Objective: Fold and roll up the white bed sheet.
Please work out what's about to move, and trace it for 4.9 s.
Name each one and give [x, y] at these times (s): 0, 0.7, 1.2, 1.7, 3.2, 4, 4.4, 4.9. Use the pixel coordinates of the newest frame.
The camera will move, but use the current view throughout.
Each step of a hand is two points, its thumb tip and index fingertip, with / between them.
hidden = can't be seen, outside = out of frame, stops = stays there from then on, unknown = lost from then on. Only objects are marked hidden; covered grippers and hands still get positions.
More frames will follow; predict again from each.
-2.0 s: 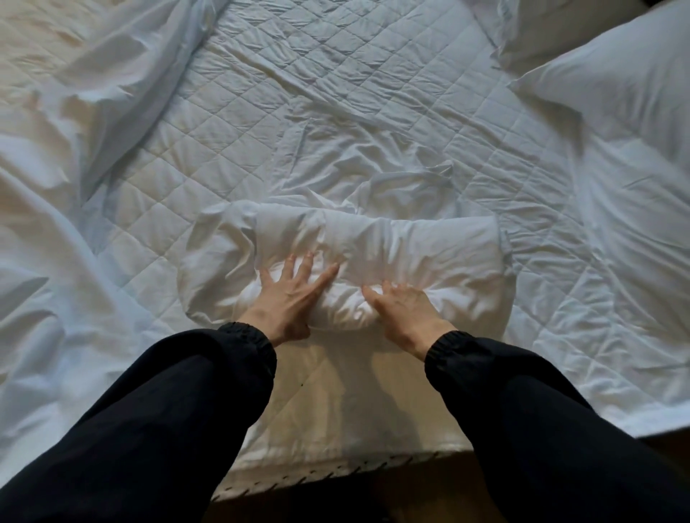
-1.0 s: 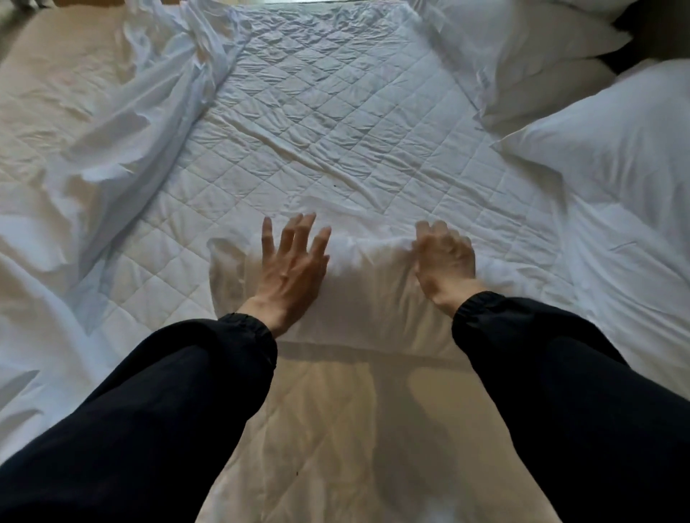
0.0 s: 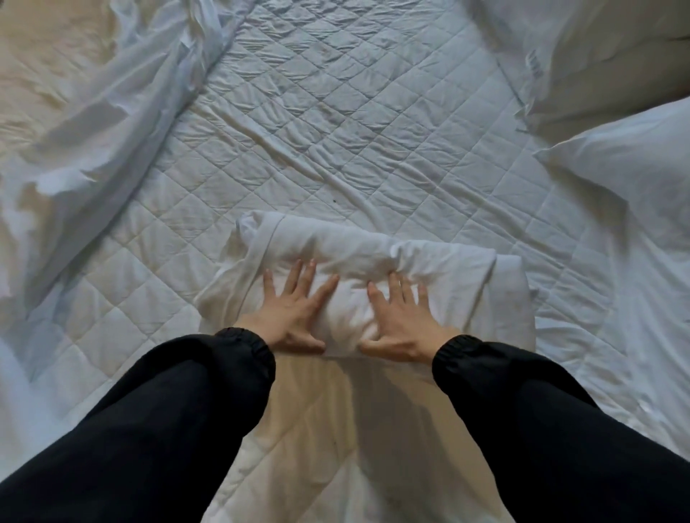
thick white sheet bundle: [367, 291] [364, 274] [360, 289] [353, 297] [450, 447] outside stops
long crumpled white bed sheet: [59, 189] [59, 189] [59, 189] [59, 189] [59, 189] [82, 312] [93, 338] [89, 336]
left hand: [329, 341]/[336, 270] [344, 275]/[334, 236] [332, 309]/[327, 264] [324, 365]/[328, 298] [343, 387]/[368, 353] outside outside outside
right hand: [358, 337]/[370, 279] [363, 279]/[383, 245] [394, 292]/[410, 261] [379, 261]/[395, 234] [418, 380]/[439, 334] outside outside/[10, 522] outside

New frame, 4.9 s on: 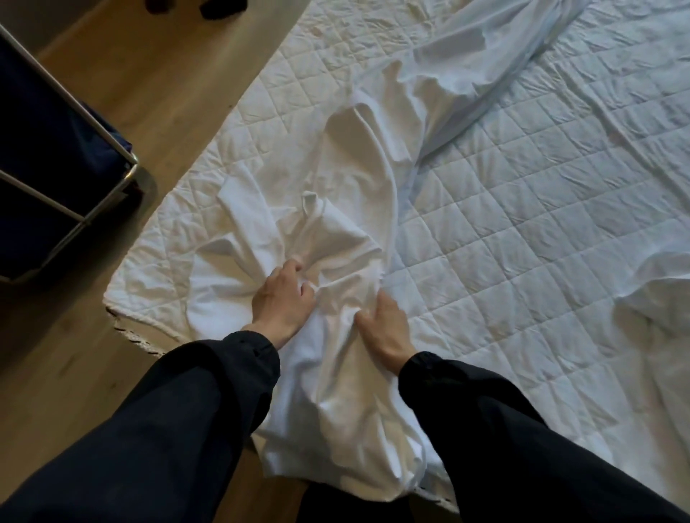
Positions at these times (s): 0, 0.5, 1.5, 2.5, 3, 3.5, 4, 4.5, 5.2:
long crumpled white bed sheet: [343, 216] [331, 212] [377, 222] [399, 230] [409, 242] [396, 220] [386, 200] [388, 190] [391, 216]
left hand: [307, 277]/[298, 261] [295, 261]/[294, 267] [298, 260]/[296, 287] [353, 284]/[340, 276] [404, 377]/[422, 344] [437, 371]/[446, 341] [394, 326]/[413, 319] [391, 310]/[404, 310] [376, 351]/[445, 318]
right hand: [356, 310]/[362, 300] [301, 313]/[297, 305] [514, 342]/[518, 356] [411, 415]/[429, 432] [358, 466]/[338, 448] [468, 409]/[492, 424] [431, 429]/[474, 393] [412, 461]/[421, 459] [385, 457]/[393, 446]

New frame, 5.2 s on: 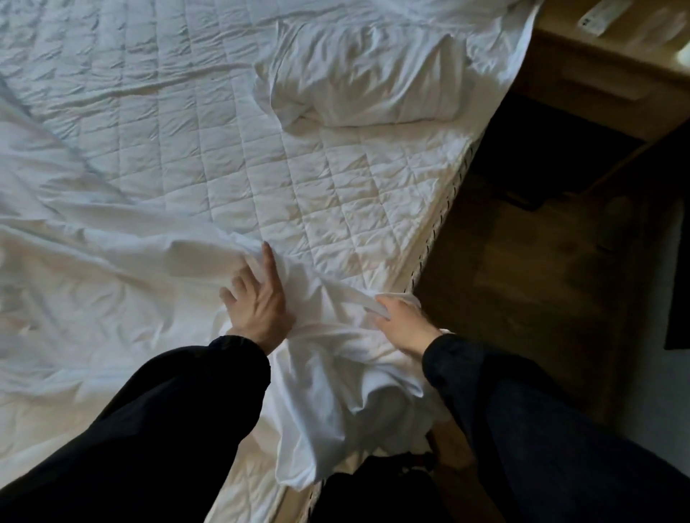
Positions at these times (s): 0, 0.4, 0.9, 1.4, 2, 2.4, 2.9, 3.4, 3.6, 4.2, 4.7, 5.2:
long crumpled white bed sheet: [162, 286] [162, 281] [183, 247] [203, 262] [221, 292] [208, 334] [231, 337] [221, 353] [229, 351] [247, 273] [248, 269] [242, 264]
left hand: [286, 313]/[261, 245] [286, 312]/[282, 281] [319, 269]/[309, 213] [318, 336]/[321, 299] [313, 329]/[301, 326] [348, 454]/[341, 386] [270, 465]/[302, 425] [289, 497]/[286, 482] [323, 452]/[327, 411] [339, 303]/[357, 258] [333, 309]/[343, 270] [342, 282]/[335, 265]
right hand: [372, 314]/[367, 307] [356, 321]/[361, 327] [379, 227]/[384, 230] [419, 239]/[414, 232] [299, 400]/[337, 345] [427, 436]/[412, 421] [360, 499]/[367, 441] [345, 479]/[337, 474] [363, 444]/[360, 419] [394, 294]/[418, 249] [374, 313]/[378, 313] [396, 303]/[408, 307]

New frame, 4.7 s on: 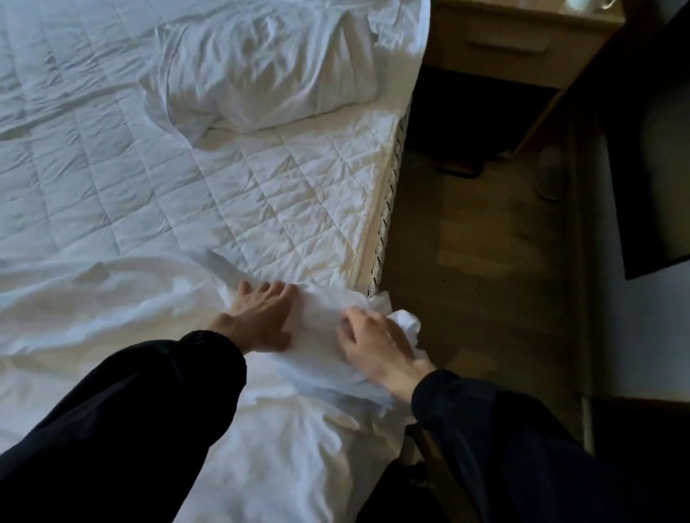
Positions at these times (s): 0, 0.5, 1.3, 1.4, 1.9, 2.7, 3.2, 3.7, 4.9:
long crumpled white bed sheet: [172, 318] [157, 317] [231, 333] [233, 337] [228, 338] [224, 305] [217, 328] [184, 290] outside
left hand: [291, 336]/[294, 288] [292, 304]/[280, 286] [263, 216]/[257, 203] [265, 229]/[251, 199] [255, 241]/[250, 232] [257, 232]/[265, 248] [250, 306]/[236, 263] [194, 208]/[187, 178] [55, 212]/[0, 236]
right hand: [338, 328]/[343, 327] [359, 312]/[374, 312] [390, 212]/[383, 208] [380, 220]/[386, 189] [359, 244]/[362, 241] [313, 245]/[342, 278] [305, 283]/[305, 274] [278, 186]/[284, 178] [88, 251]/[84, 250]

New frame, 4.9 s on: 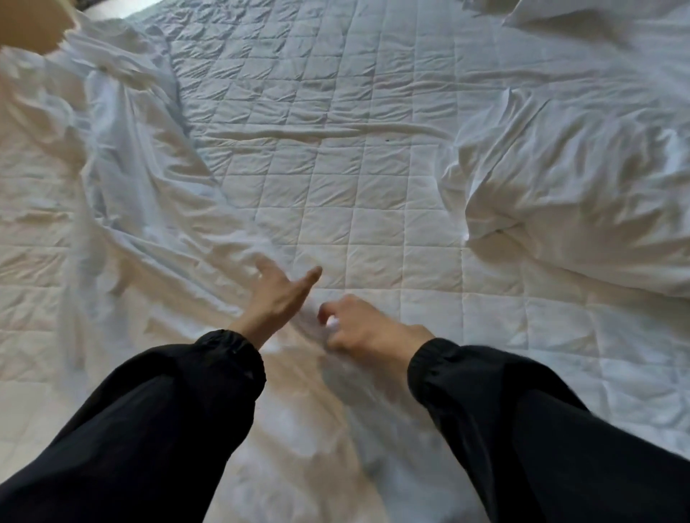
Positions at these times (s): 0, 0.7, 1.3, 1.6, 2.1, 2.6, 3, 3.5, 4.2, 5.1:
long crumpled white bed sheet: [210, 286] [228, 251] [256, 344] [260, 413] [282, 521] outside outside outside outside outside
left hand: [317, 271]/[262, 261] [334, 263]/[326, 239] [312, 450]/[322, 405] outside/[340, 511] outside outside outside outside outside outside
right hand: [325, 339]/[320, 330] [418, 241]/[423, 215] [350, 467]/[359, 409] outside outside outside outside outside outside outside

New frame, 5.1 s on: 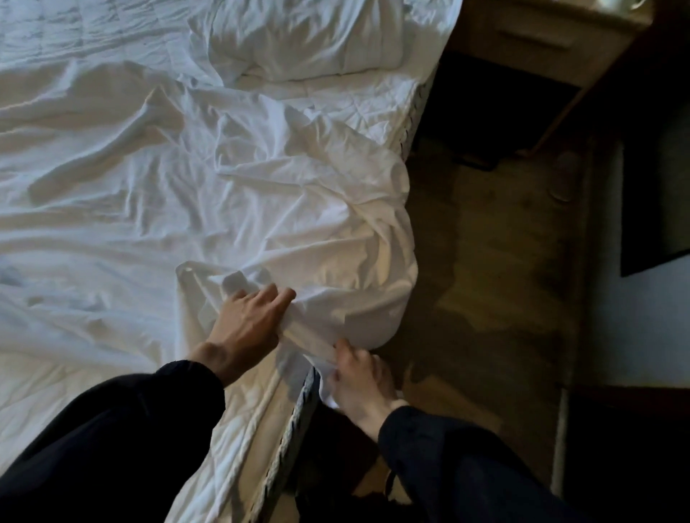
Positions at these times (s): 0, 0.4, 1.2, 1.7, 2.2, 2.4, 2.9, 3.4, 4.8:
long crumpled white bed sheet: [172, 205] [227, 230] [259, 207] [250, 146] [280, 106] [311, 89] [309, 77] [285, 90] [211, 191]
left hand: [262, 342]/[284, 306] [314, 405]/[329, 381] [378, 265]/[377, 227] [361, 165]/[370, 141] [373, 110]/[363, 110] [379, 73]/[372, 68] [356, 73]/[357, 64] [339, 94]/[330, 76] [285, 233]/[293, 241]
right hand: [328, 360]/[336, 342] [359, 460]/[351, 439] [423, 291]/[414, 255] [399, 189]/[398, 161] [420, 112]/[422, 127] [427, 53]/[431, 66] [434, 52]/[425, 49] [389, 80]/[394, 78] [346, 305]/[335, 288]

